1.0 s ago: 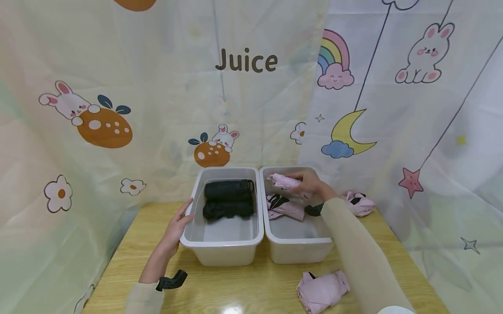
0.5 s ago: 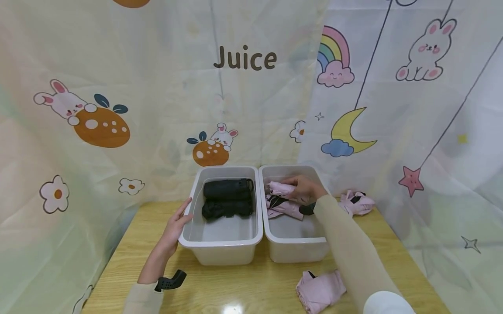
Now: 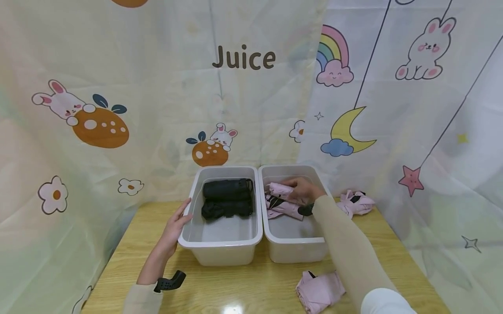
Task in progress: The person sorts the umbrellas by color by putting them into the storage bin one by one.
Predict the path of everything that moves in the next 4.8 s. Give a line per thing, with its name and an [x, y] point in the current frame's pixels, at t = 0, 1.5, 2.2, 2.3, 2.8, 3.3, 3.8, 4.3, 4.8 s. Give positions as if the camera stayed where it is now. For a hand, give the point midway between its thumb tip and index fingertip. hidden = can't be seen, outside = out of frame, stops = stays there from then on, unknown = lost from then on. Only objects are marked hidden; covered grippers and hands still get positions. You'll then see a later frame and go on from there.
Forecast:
pink folded umbrella: [322, 290] [322, 290] [321, 291] [319, 290] [305, 283] [307, 272] [311, 214] [296, 191] [289, 187]
right hand: [286, 193] [331, 265] [324, 292] [321, 292] [310, 290] [314, 282] [319, 221] [301, 194] [291, 186]

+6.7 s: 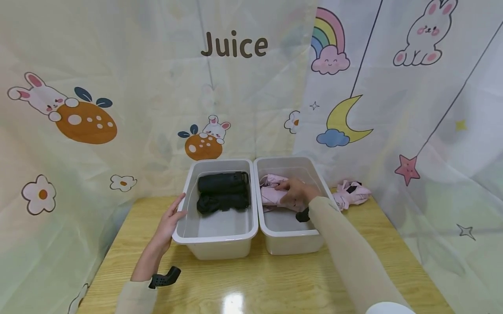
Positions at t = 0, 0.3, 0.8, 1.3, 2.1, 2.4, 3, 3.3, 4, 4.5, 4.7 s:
pink folded umbrella: [281, 196] [281, 198] [286, 216] stops
pink folded umbrella with black lining: [351, 194] [351, 194] [351, 194] [351, 194] [345, 198] [345, 199] [351, 186] [352, 162] [295, 164] [285, 182] [284, 188]
right hand: [278, 197] [280, 199] [286, 181] [327, 152] [345, 196] [340, 199] [352, 185] [352, 162] [295, 162] [284, 179] [286, 186]

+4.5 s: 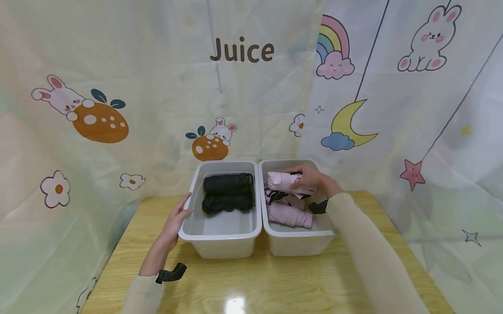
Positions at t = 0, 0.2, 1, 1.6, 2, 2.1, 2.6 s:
pink folded umbrella with black lining: [289, 183] [288, 189] [287, 199] [287, 199] [287, 205] stops
right hand: [288, 181] [290, 187] [286, 198] stops

